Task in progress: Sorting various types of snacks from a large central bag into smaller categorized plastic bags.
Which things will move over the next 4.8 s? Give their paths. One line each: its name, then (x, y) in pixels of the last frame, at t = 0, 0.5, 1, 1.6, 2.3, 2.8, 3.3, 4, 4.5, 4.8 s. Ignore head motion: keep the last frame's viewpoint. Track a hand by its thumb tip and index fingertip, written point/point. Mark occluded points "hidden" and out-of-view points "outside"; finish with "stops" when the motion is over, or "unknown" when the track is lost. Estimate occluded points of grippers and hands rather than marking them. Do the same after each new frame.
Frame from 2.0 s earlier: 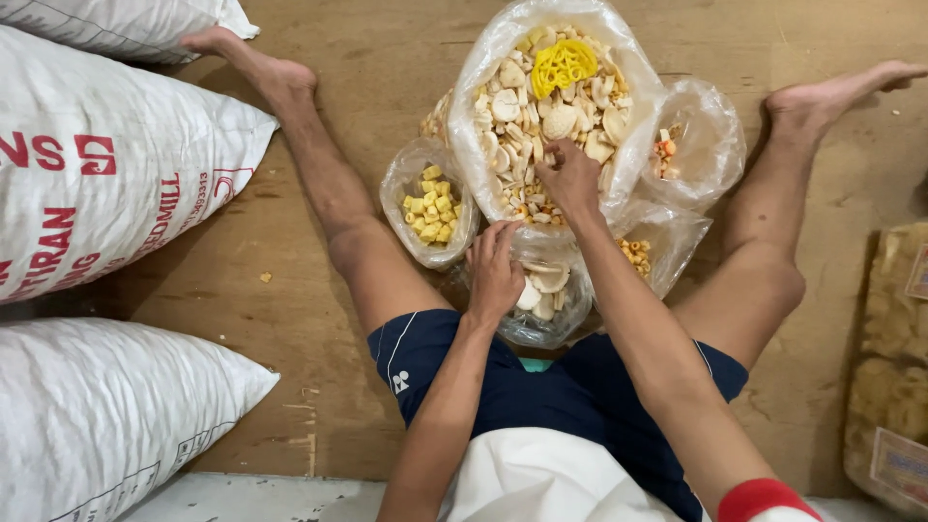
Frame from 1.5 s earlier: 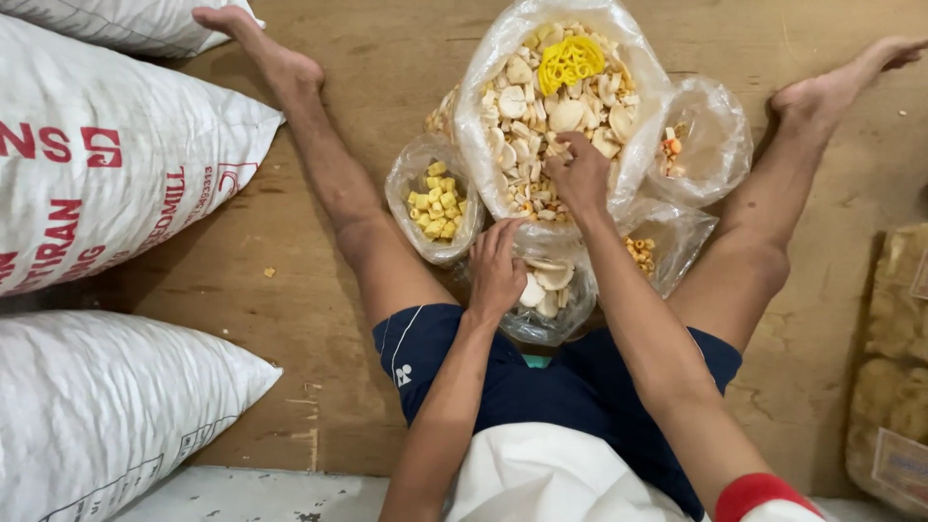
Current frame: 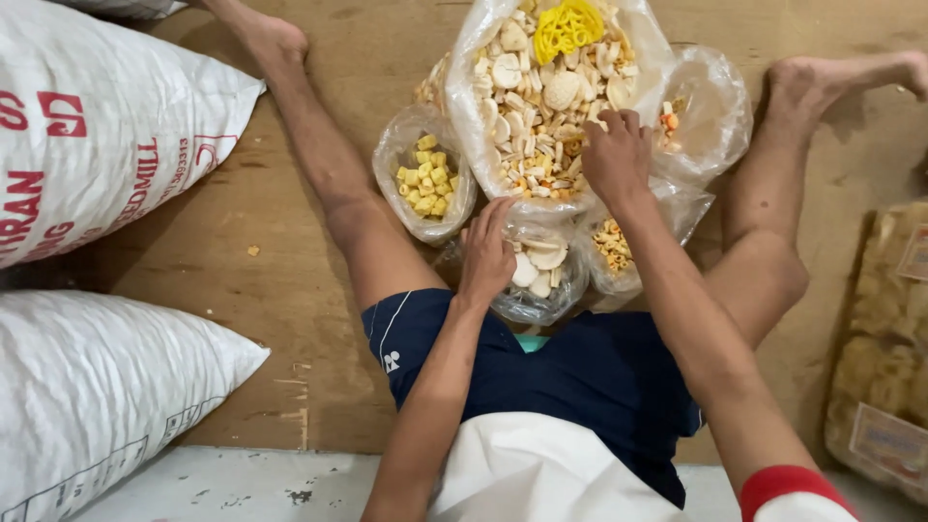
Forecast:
right hand: (586, 148)/(585, 129) (608, 184)/(613, 182) (665, 252)/(668, 251) (583, 172)/(579, 164) (580, 174)/(578, 160) (577, 178)/(573, 148) (544, 266)/(538, 246) (589, 183)/(598, 176) (572, 125)/(580, 59) (575, 133)/(583, 81)

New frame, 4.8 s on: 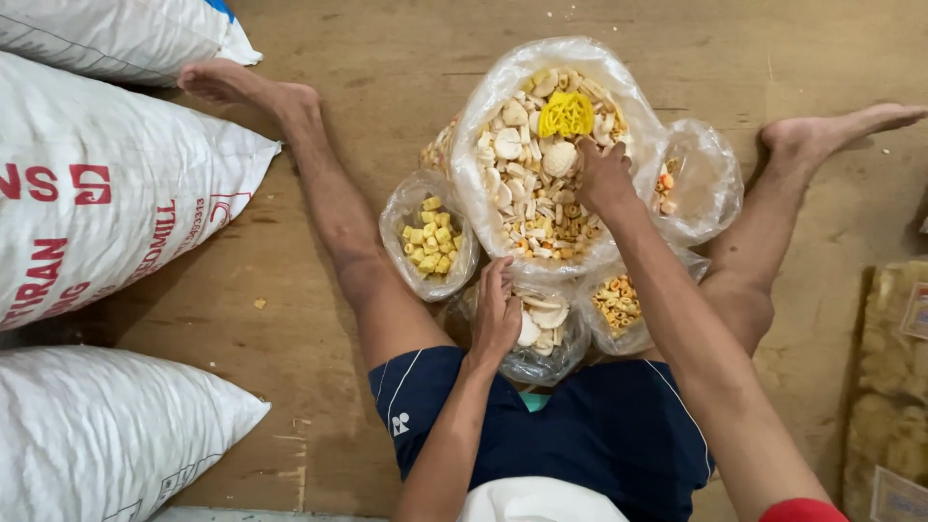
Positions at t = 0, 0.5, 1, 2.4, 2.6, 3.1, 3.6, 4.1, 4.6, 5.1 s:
left hand: (513, 304)/(512, 259) (516, 301)/(511, 257) (517, 298)/(510, 255) (512, 295)/(507, 256) (517, 295)/(513, 255) (515, 295)/(510, 252) (516, 295)/(509, 254) (504, 291)/(506, 255) (505, 315)/(472, 286) (499, 307)/(487, 298)
right hand: (575, 196)/(581, 148) (597, 197)/(598, 148) (590, 175)/(587, 129) (534, 113)/(531, 94) (509, 136)/(503, 120) (545, 209)/(547, 208) (509, 174)/(495, 159) (558, 241)/(550, 219) (563, 343)/(573, 324) (561, 337)/(564, 319)

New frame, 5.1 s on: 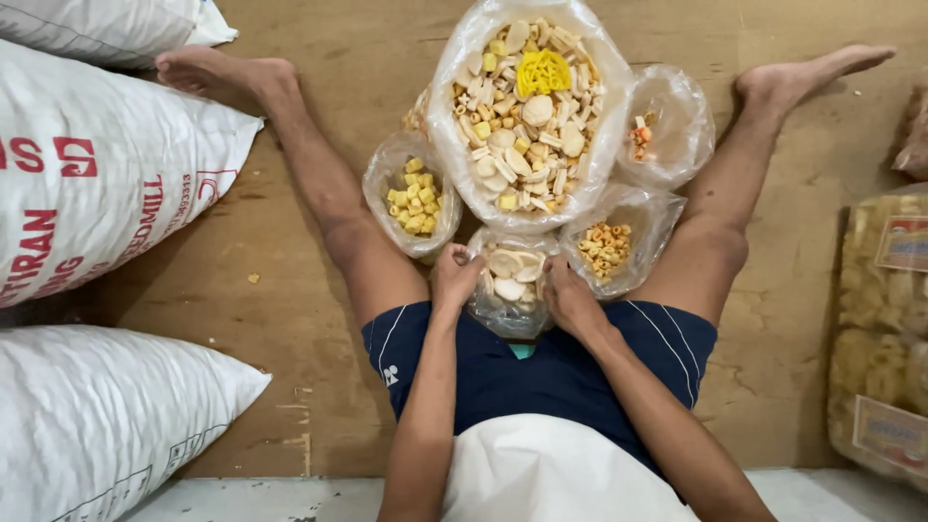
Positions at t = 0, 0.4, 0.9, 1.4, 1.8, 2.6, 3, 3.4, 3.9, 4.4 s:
small clear bag of yellow cube snacks: (412, 196) (412, 196) (412, 196) (412, 196) (412, 196) (412, 196) (412, 196) (422, 209) (410, 199) (422, 212)
yellow cube snack: (508, 202) (508, 202) (508, 202) (508, 202) (508, 202) (500, 199) (440, 199) hidden hidden hidden
left hand: (483, 263)/(471, 256) (470, 270)/(467, 251) (474, 272)/(474, 224) (478, 262)/(488, 263) (484, 260)/(482, 246) (494, 231)/(483, 212) (468, 242)/(466, 238) (399, 202)/(393, 199) (407, 209)/(381, 195) (411, 221)/(403, 209)
right hand: (544, 288)/(546, 270) (565, 289)/(551, 256) (557, 293)/(561, 256) (556, 289)/(549, 260) (555, 295)/(555, 258) (503, 211)/(503, 197) (443, 216)/(437, 189) (452, 253)/(456, 245) (454, 241)/(459, 232) (466, 244)/(479, 242)

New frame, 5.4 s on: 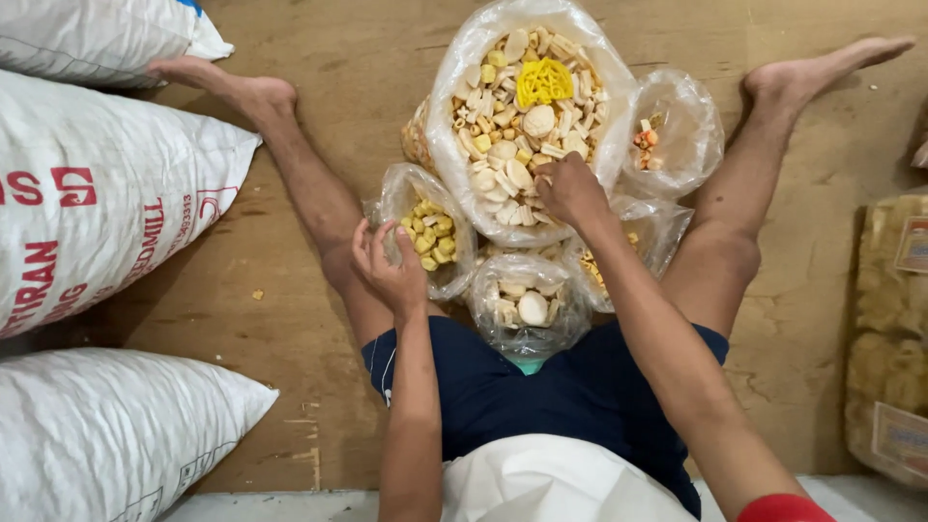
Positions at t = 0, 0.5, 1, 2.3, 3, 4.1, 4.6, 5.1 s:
left hand: (402, 231)/(395, 225) (399, 231)/(397, 229) (413, 232)/(413, 228) (537, 286)/(531, 260) (528, 275)/(527, 264) (463, 275)/(443, 259) (504, 268)/(492, 242) (505, 264)/(503, 250)
right hand: (534, 186)/(531, 180) (541, 193)/(541, 188) (538, 190)/(527, 180) (530, 163)/(532, 157) (512, 143)/(518, 134) (443, 248)/(441, 231) (504, 180)/(504, 162) (504, 141)/(502, 131)

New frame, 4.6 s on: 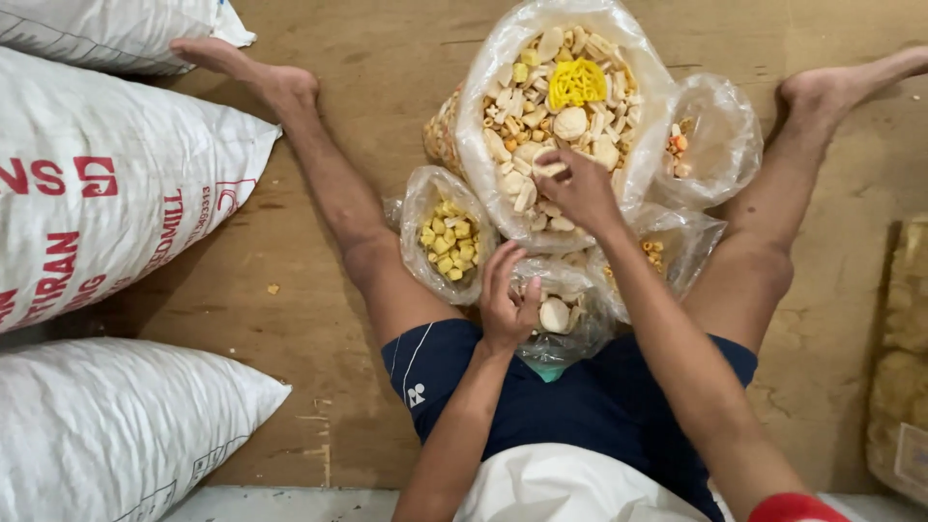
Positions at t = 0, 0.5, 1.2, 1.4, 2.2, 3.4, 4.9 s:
left hand: (534, 276)/(523, 248) (536, 272)/(534, 257) (537, 271)/(536, 263) (544, 273)/(543, 266) (546, 272)/(547, 270) (544, 269)/(548, 274) (554, 276)/(554, 281)
right hand: (534, 184)/(535, 165) (533, 143)/(531, 132) (541, 145)/(538, 148) (538, 146)/(540, 148) (539, 159)/(539, 145) (532, 142)/(524, 137) (633, 263)/(627, 242)

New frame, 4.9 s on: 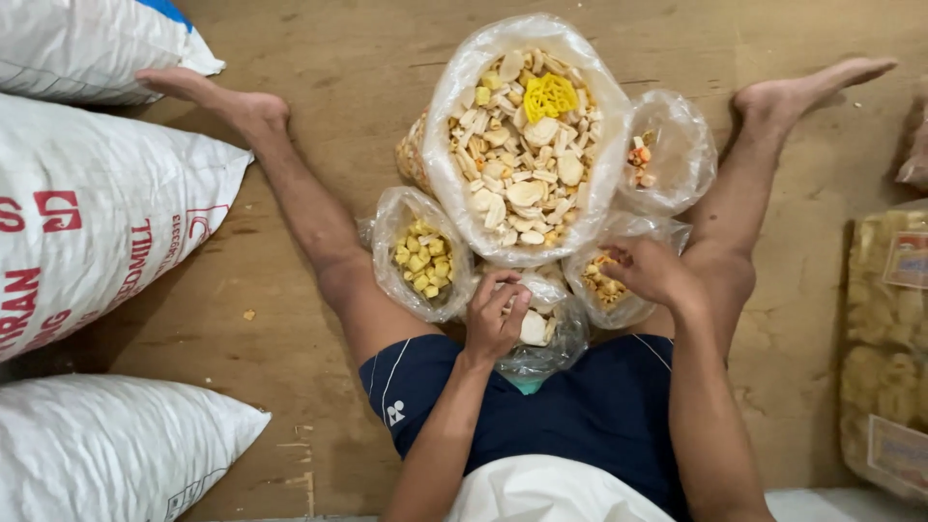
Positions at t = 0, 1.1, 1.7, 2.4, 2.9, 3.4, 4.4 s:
right hand: (605, 273)/(599, 253) (489, 175)/(486, 165) (481, 171)/(484, 165) (500, 156)/(504, 150) (621, 286)/(615, 270) (557, 185)/(553, 171) (556, 169)/(564, 166)

